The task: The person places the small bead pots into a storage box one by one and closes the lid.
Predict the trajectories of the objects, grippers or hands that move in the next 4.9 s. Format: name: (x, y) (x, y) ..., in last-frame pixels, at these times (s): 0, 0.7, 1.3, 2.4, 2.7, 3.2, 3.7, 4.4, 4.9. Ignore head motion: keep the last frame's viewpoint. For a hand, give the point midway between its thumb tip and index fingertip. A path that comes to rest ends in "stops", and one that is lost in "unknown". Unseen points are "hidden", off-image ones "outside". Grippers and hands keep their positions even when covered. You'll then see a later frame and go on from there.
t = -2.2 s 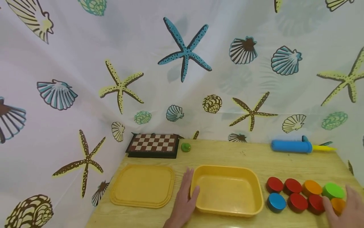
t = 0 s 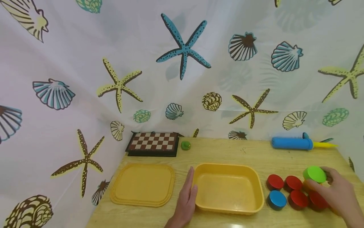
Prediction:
green-lidded bead pot: (315, 175) (247, 176) (215, 183) (202, 178) stops
right hand: (291, 167) (229, 170) (200, 177) (196, 170) (197, 169) (213, 170) (231, 173) (276, 172) (323, 188)

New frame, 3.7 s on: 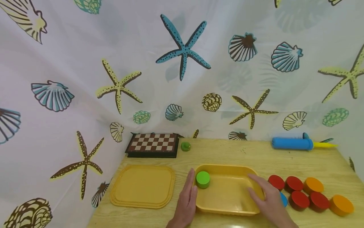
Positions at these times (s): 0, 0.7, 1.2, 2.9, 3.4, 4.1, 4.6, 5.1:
orange-lidded bead pot: (341, 205) (341, 205) (341, 205) (343, 205) (337, 200) (327, 193) (295, 184) (260, 182)
right hand: (231, 174) (276, 173) (324, 188) (321, 193) unknown

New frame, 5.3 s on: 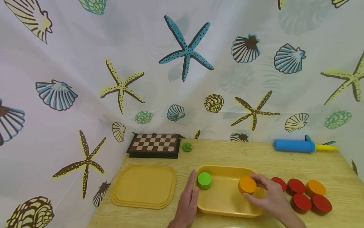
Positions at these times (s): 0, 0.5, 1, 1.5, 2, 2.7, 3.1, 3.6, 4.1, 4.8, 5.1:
orange-lidded bead pot: (247, 186) (223, 192) (210, 195) (205, 195) stops
right hand: (229, 178) (208, 185) (196, 188) (193, 188) (200, 181) (246, 167) (281, 166) (291, 170) (291, 176) (293, 181) (293, 180)

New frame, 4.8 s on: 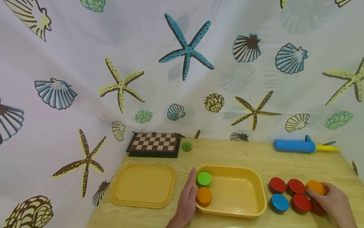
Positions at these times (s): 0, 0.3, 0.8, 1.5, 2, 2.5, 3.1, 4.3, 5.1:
orange-lidded bead pot: (316, 188) (316, 188) (317, 184) (295, 175) (270, 174) (244, 179) (224, 183) (218, 179) (218, 179)
right hand: (292, 181) (293, 180) (294, 175) (274, 167) (250, 166) (225, 172) (209, 177) (220, 171) (262, 171)

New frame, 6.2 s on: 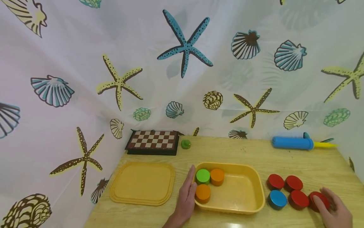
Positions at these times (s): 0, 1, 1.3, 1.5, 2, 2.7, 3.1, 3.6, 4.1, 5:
red-lidded bead pot: (319, 201) (321, 198) (321, 197) (321, 197) (320, 197) (319, 192) (305, 185) (266, 181) (233, 186) (219, 194)
right hand: (295, 181) (296, 185) (298, 185) (298, 186) (297, 186) (297, 181) (282, 174) (245, 172) (217, 179) (205, 188)

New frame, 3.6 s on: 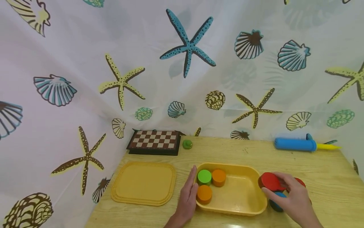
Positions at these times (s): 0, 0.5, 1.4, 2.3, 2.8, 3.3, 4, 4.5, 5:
red-lidded bead pot: (269, 182) (236, 187) (221, 194) stops
right hand: (248, 173) (219, 180) (207, 189) (231, 172) (256, 167) (273, 169) (273, 174) stops

